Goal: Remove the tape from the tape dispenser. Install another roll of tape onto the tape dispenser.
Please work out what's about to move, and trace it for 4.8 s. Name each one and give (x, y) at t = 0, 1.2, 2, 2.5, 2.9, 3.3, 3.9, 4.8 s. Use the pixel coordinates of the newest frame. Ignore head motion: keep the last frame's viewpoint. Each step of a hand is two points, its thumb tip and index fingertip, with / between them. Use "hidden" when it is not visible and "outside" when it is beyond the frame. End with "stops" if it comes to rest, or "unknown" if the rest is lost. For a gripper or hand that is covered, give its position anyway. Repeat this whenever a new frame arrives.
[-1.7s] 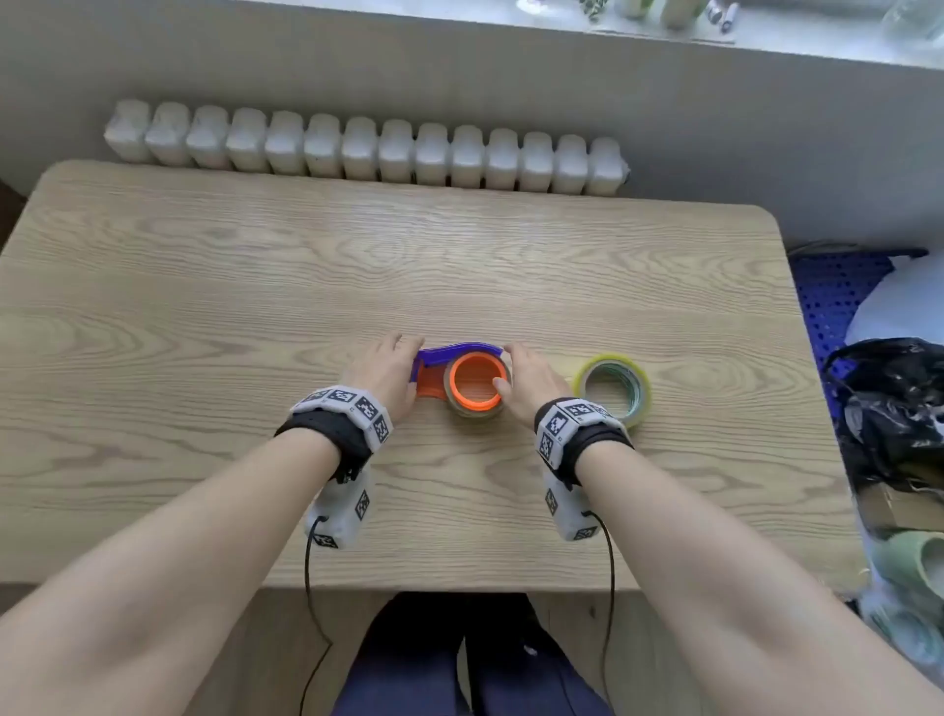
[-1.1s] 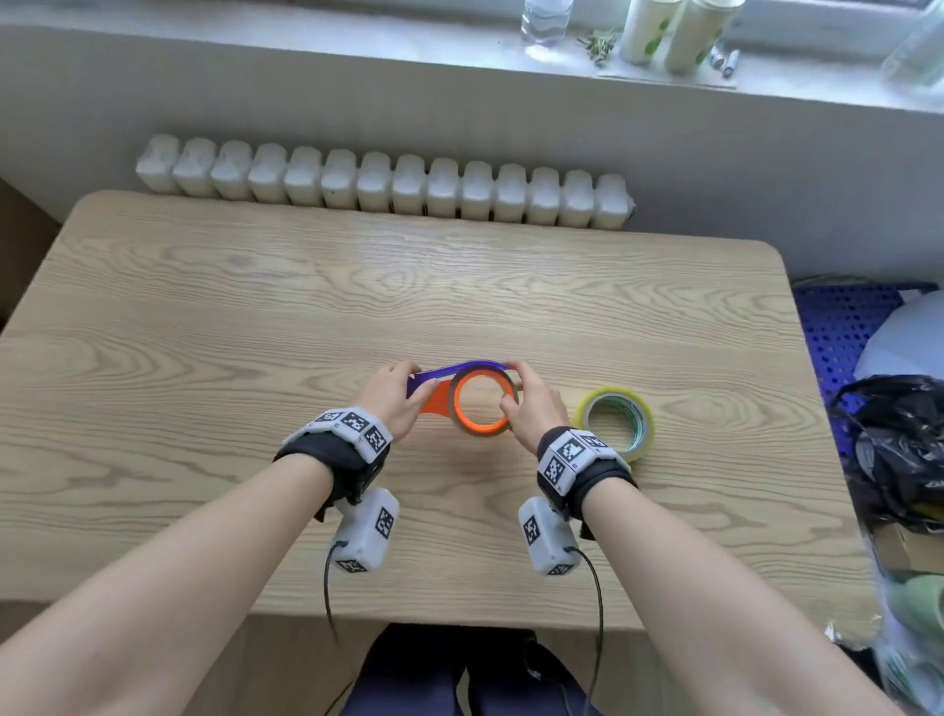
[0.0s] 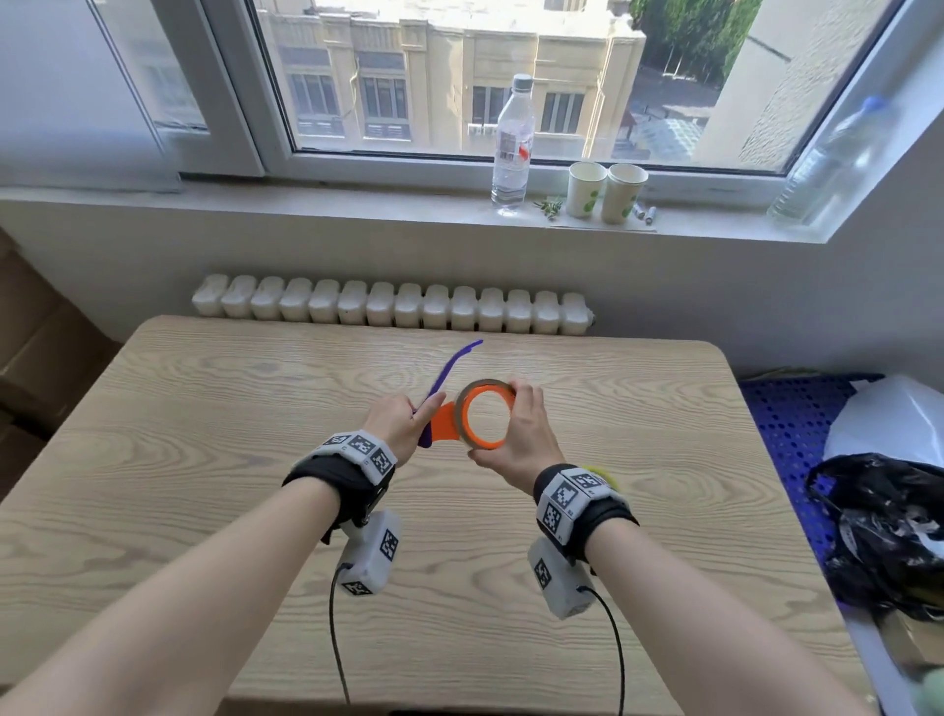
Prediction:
orange and purple tape dispenser: (456, 413) (406, 440) (467, 450) (464, 412) (475, 363) (476, 356) (480, 353) (483, 317)
thin brown tape roll: (487, 413) (470, 513) stops
yellow tape roll: (602, 477) (602, 477) (581, 488) (560, 383) (511, 344) (511, 351) (508, 359) (489, 356)
left hand: (442, 393)/(420, 442) (381, 424)/(375, 452) (443, 427)/(440, 447) (443, 391)/(436, 402) (454, 343)/(449, 343) (459, 329)/(465, 327) (460, 335)/(476, 332) (452, 321)/(467, 357)
right hand: (470, 452)/(508, 380) (459, 549)/(486, 482) (555, 524)/(597, 467) (532, 417)/(573, 360) (487, 390)/(524, 313) (488, 398)/(519, 313) (493, 370)/(516, 299) (506, 349)/(509, 337)

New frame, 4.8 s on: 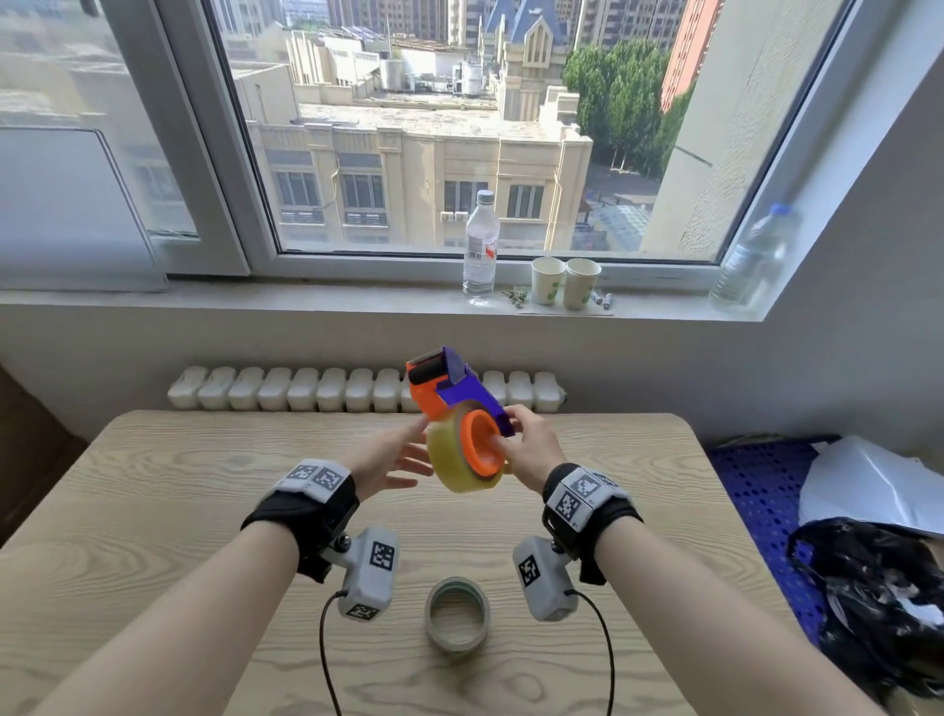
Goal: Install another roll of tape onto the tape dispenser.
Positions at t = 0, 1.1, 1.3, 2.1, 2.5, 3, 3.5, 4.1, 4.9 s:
orange and purple tape dispenser: (459, 406) (468, 401) (471, 403) (465, 395) (465, 394) (462, 393) (466, 398) (470, 403) (477, 401)
left hand: (429, 413)/(444, 446) (482, 416)/(495, 424) (480, 462)/(490, 431) (478, 442)/(487, 422) (473, 463)/(481, 424) (475, 467)/(478, 425) (478, 435)/(485, 423) (475, 432)/(487, 427) (487, 463)/(489, 434)
right hand: (482, 437)/(484, 424) (462, 417)/(467, 400) (471, 402)/(461, 405) (467, 410)/(454, 392) (471, 402)/(452, 394) (467, 403)/(452, 387) (469, 412)/(453, 397) (471, 422)/(455, 401) (465, 409)/(467, 406)

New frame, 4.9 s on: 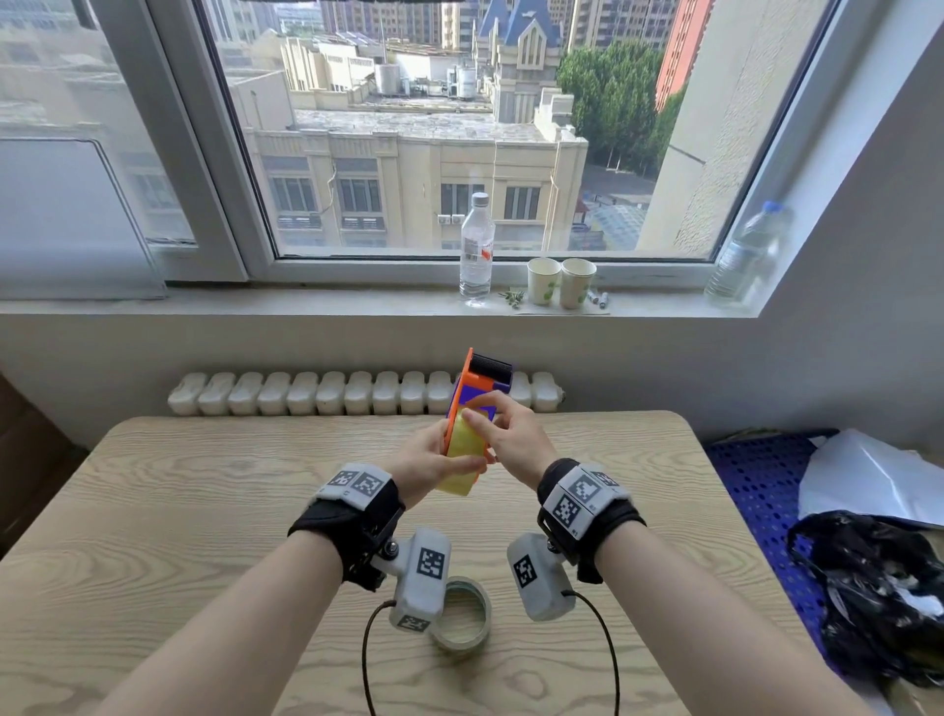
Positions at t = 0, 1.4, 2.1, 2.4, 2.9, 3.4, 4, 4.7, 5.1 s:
orange and purple tape dispenser: (475, 402) (464, 413) (461, 393) (461, 395) (465, 398) (459, 401) stops
left hand: (486, 462)/(487, 434) (475, 465)/(475, 454) (477, 472)/(472, 427) (481, 471)/(474, 427) (484, 473)/(478, 433) (476, 472)/(472, 432) (471, 459)/(475, 436) (473, 460)/(472, 427) (475, 465)/(471, 428)
right hand: (463, 409)/(464, 407) (452, 445)/(442, 423) (452, 425)/(462, 408) (455, 437)/(453, 414) (451, 433)/(457, 417) (471, 434)/(452, 421) (466, 432)/(462, 398) (467, 423)/(459, 394) (465, 423)/(460, 399)

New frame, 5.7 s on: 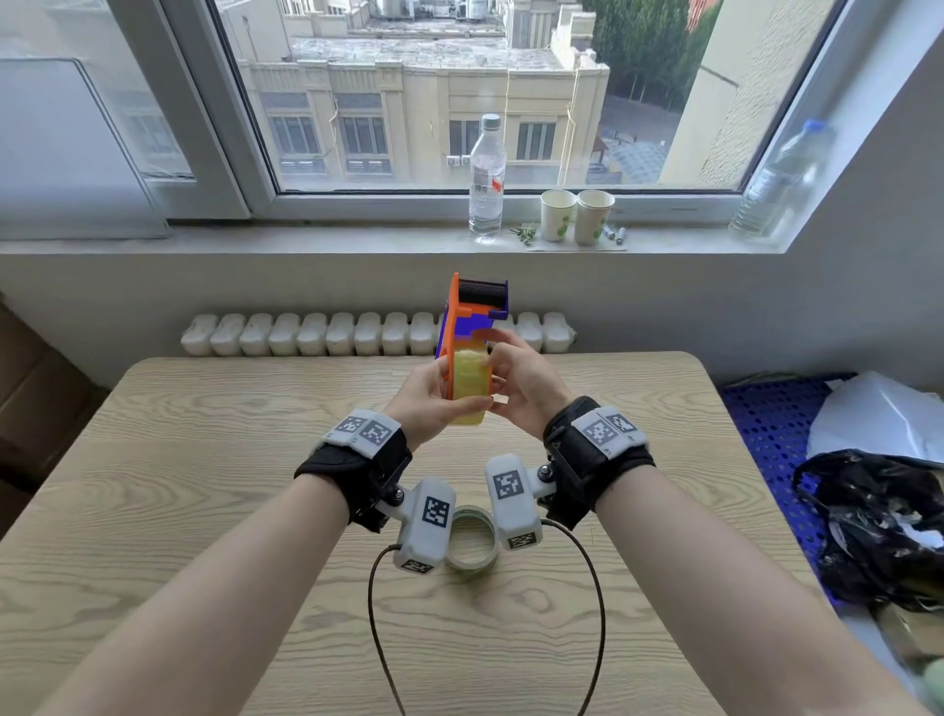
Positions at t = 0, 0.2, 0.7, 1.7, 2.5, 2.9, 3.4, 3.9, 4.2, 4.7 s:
right hand: (484, 369)/(469, 334) (492, 383)/(469, 333) (477, 357)/(468, 324) (464, 357)/(468, 326) (464, 363)/(468, 327) (465, 358)/(470, 326) (463, 362)/(461, 324) (467, 380)/(458, 336) (469, 377)/(462, 332) (468, 362)/(463, 327)

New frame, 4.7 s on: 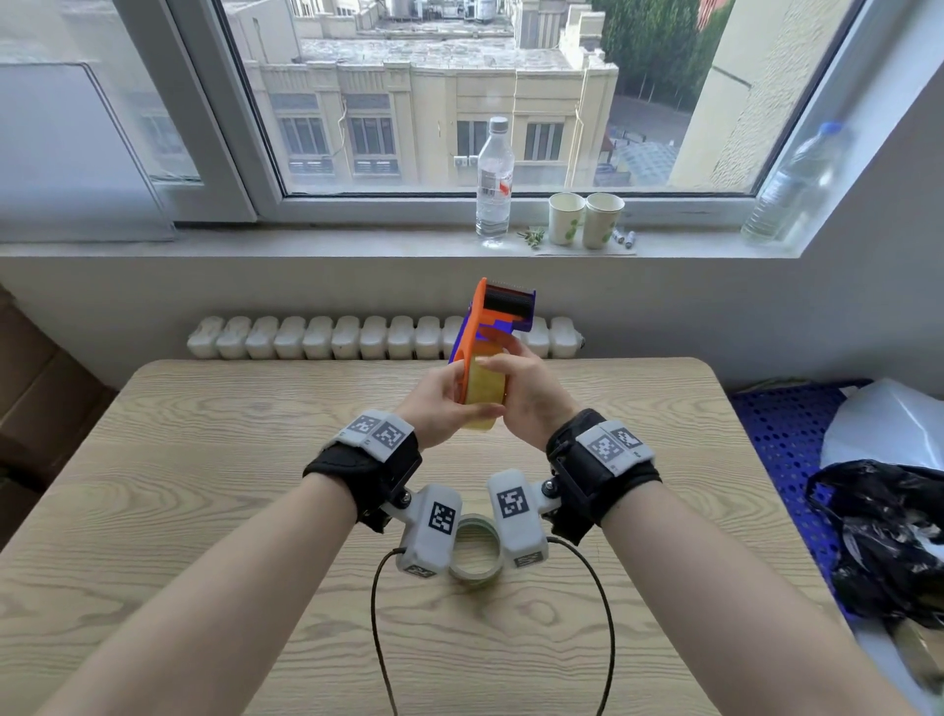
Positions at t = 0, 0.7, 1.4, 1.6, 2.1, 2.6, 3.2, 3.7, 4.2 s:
orange and purple tape dispenser: (488, 337) (467, 327) (462, 307) (475, 304) (479, 283) (481, 272) (484, 267) (486, 273) (488, 274)
yellow tape roll: (485, 387) (464, 378) (470, 363) (477, 361) (478, 345) (481, 340) (480, 335) (486, 340) (491, 341)
left hand: (502, 409)/(501, 374) (461, 362)/(484, 358) (447, 336)/(483, 345) (457, 331)/(490, 342) (457, 333)/(494, 323) (463, 331)/(493, 314) (466, 325)/(495, 315) (482, 356)/(497, 323) (490, 362)/(501, 326)
right hand: (474, 372)/(469, 336) (464, 374)/(472, 334) (478, 341)/(472, 313) (476, 337)/(475, 292) (482, 320)/(479, 274) (485, 306)/(486, 268) (476, 326)/(481, 266) (475, 315)/(487, 271) (476, 322)/(489, 274)

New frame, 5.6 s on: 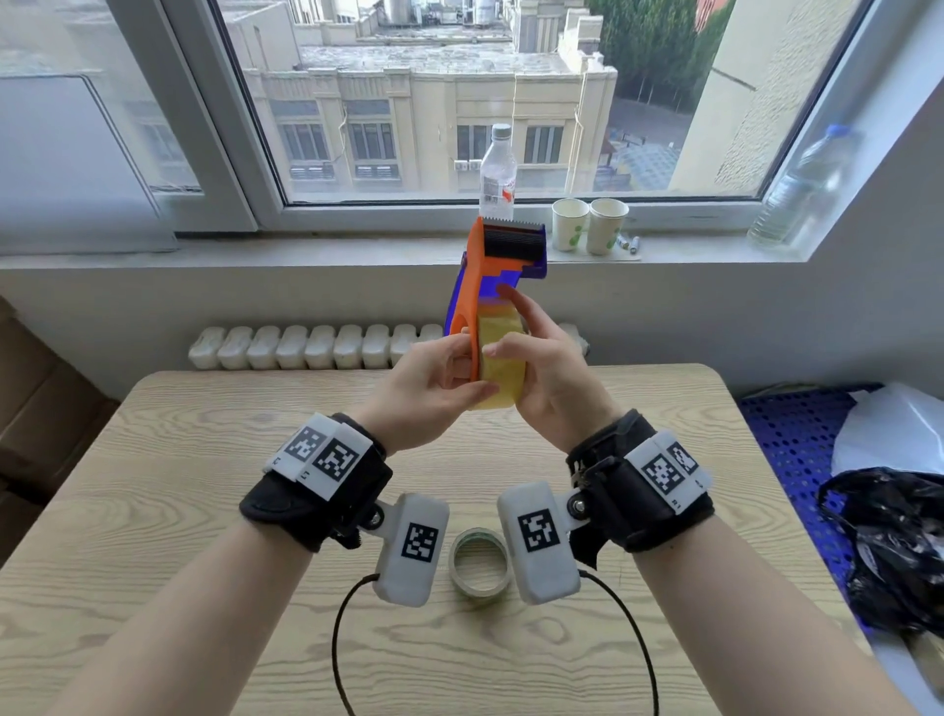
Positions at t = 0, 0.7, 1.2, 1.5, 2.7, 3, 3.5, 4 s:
orange and purple tape dispenser: (491, 297) (492, 306) (491, 307) (484, 308) (482, 322) (477, 324) (475, 322) (476, 313)
yellow tape roll: (501, 357) (501, 363) (495, 367) (484, 370) (479, 383) stops
left hand: (496, 384)/(506, 347) (495, 397)/(505, 364) (488, 396)/(501, 361) (481, 393)/(497, 355) (460, 354)/(494, 369) (488, 406)/(494, 369) (478, 378)/(489, 361) (483, 400)/(481, 370)
right hand: (483, 351)/(486, 291) (491, 366)/(480, 294) (469, 356)/(478, 299) (476, 369)/(478, 304) (492, 358)/(468, 335) (489, 355)/(483, 312) (483, 357)/(475, 310) (447, 357)/(475, 317)

